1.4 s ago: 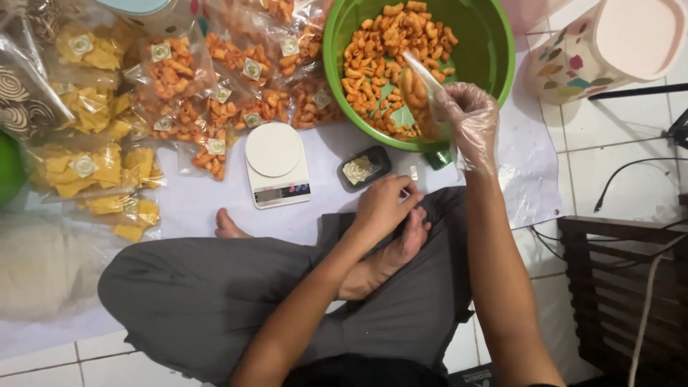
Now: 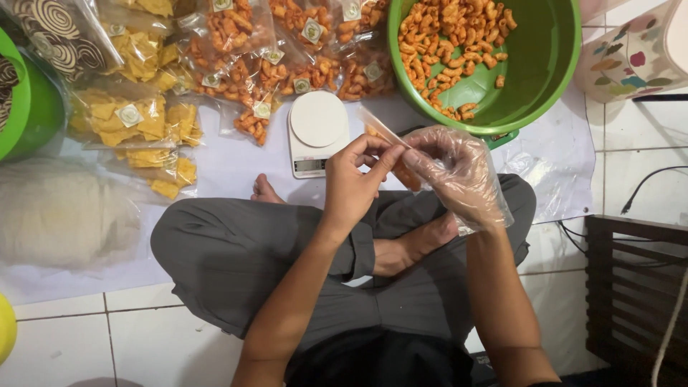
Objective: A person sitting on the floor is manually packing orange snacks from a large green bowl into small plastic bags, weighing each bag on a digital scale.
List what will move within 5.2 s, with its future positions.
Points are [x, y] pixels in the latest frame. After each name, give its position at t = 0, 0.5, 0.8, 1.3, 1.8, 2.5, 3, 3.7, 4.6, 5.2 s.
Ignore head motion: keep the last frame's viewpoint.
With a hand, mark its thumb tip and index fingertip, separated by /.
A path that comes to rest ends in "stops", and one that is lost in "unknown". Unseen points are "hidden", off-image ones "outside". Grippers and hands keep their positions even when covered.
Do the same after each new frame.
clear plastic bag of orange snacks: [391, 148] [399, 147] [401, 158] [390, 168] [392, 169] [396, 173] [392, 173] [388, 172] [399, 183] [395, 173]
left hand: [398, 149]/[393, 152] [402, 160]/[396, 157] [397, 167]/[356, 110] [405, 177]/[394, 163] [407, 175]/[401, 150] [398, 166]/[395, 154] [400, 181]/[394, 165] [396, 170]/[394, 163] [404, 173]/[415, 160] [377, 157]/[377, 153]
right hand: [399, 155]/[406, 146] [413, 142]/[417, 144] [414, 151]/[422, 151] [404, 156]/[412, 155] [406, 156]/[414, 152] [404, 157]/[404, 150] [409, 156]/[409, 155] [407, 158]/[411, 148] [414, 199]/[404, 167] [428, 188]/[420, 155]

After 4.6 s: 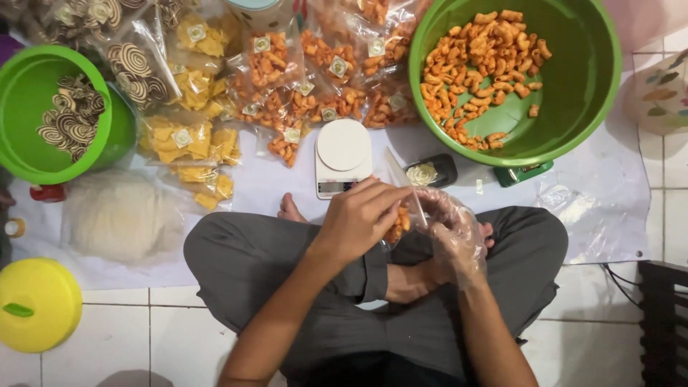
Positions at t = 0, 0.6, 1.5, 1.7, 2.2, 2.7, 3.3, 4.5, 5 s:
clear plastic bag of orange snacks: [402, 210] [396, 199] [279, 14] [278, 13] [289, 36] [287, 45] stops
clear plastic bag: hidden hidden hidden hidden hidden hidden [585, 228] [650, 212] [419, 196]
left hand: [401, 201]/[412, 189] [381, 184]/[381, 180] [274, 14]/[263, 12] [274, 20]/[263, 21] [266, 38]/[261, 27] [327, 145]/[327, 132] [327, 155]/[323, 149] [340, 157]/[337, 146] [398, 186]/[406, 155]
right hand: [416, 227]/[410, 195] [431, 217]/[424, 184] [440, 205]/[437, 179] [439, 207]/[434, 181] [431, 203]/[426, 180] [492, 195]/[493, 178] [584, 234]/[592, 225] [687, 214]/outside [459, 182]/[460, 186]

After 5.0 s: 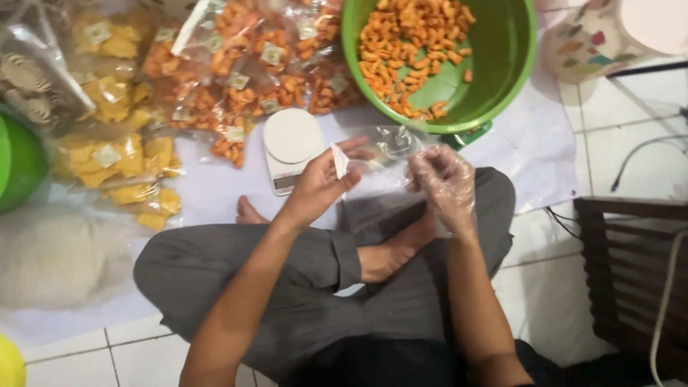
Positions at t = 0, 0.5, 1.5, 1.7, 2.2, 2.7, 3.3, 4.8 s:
clear plastic bag: [382, 177] [350, 168] [315, 129] [326, 126] [351, 162] [366, 163] [357, 153] [412, 69]
left hand: [361, 171]/[362, 139] [343, 155]/[342, 153] [262, 124]/[278, 113] [272, 126]/[286, 116] [357, 166]/[333, 150] [367, 175]/[356, 163] [335, 157]/[336, 155] [392, 77]/[398, 60]
right hand: [418, 157]/[418, 161] [378, 167]/[382, 161] [364, 182]/[361, 165] [370, 164]/[367, 155] [365, 160]/[379, 168] [369, 148]/[366, 175] [365, 165]/[377, 145] [404, 96]/[422, 59]

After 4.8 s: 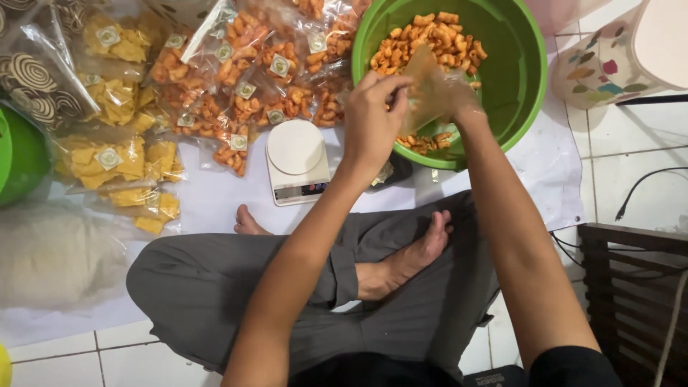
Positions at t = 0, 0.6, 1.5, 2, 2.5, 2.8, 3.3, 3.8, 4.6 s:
clear plastic bag: [424, 88] [416, 91] [442, 96] [433, 94] [436, 96] [421, 90] [418, 95] [419, 97] [422, 87]
handful of orange snacks: hidden hidden [501, 74] [460, 93] hidden hidden hidden hidden hidden
handful of orange snacks: hidden hidden hidden hidden hidden hidden hidden [450, 114] [437, 88]
left hand: [403, 95]/[410, 79] [395, 96]/[400, 82] [425, 102]/[431, 92] [422, 102]/[425, 91] [414, 99]/[420, 91] [398, 92]/[403, 78] [395, 99]/[400, 86] [397, 100]/[402, 89] [413, 92]/[415, 80]
right hand: [410, 111]/[429, 77] [411, 123]/[407, 85] [485, 89]/[490, 59] [446, 116]/[444, 80] [479, 90]/[470, 78] [445, 126]/[450, 106] [420, 140]/[410, 138] [445, 128]/[442, 113] [430, 107]/[426, 73]

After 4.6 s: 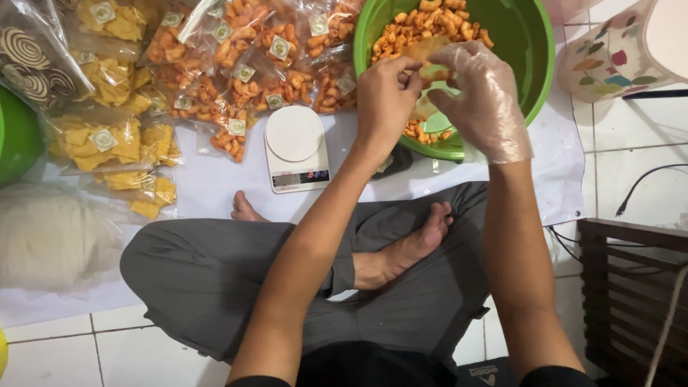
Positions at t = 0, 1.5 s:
right hand: [435, 95]/[432, 59] [455, 86]/[456, 58]

